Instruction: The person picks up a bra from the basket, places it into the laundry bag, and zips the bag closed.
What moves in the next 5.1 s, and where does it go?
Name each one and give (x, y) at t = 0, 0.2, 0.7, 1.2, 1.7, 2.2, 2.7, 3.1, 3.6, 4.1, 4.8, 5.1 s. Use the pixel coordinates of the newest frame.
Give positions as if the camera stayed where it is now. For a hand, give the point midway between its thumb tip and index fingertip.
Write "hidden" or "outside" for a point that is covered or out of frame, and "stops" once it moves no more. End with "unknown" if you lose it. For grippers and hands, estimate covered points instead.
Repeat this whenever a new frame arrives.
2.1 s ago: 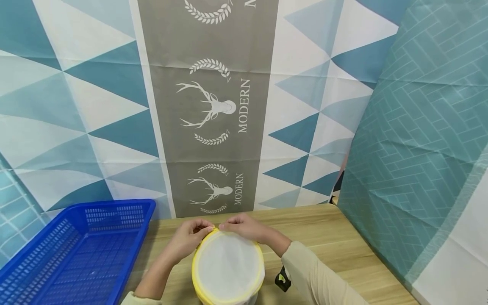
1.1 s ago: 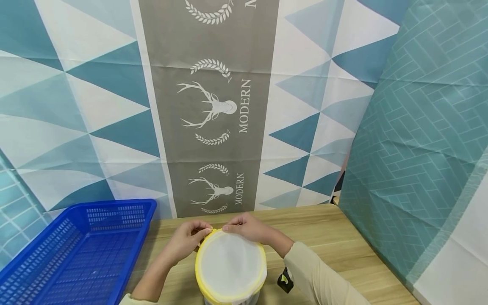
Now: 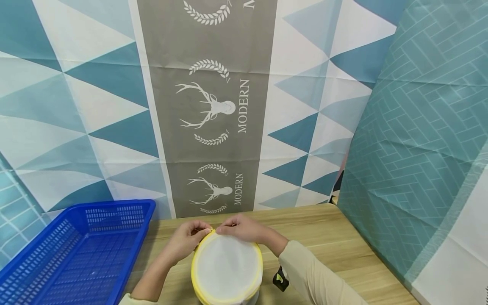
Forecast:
left hand: (205, 232) (205, 233) (205, 234) (207, 233) (206, 234) (206, 234) (209, 231) (212, 228) (217, 228) stops
right hand: (211, 235) (210, 235) (214, 235) (212, 235) (211, 237) (211, 236) (214, 234) (218, 231) (220, 230) stops

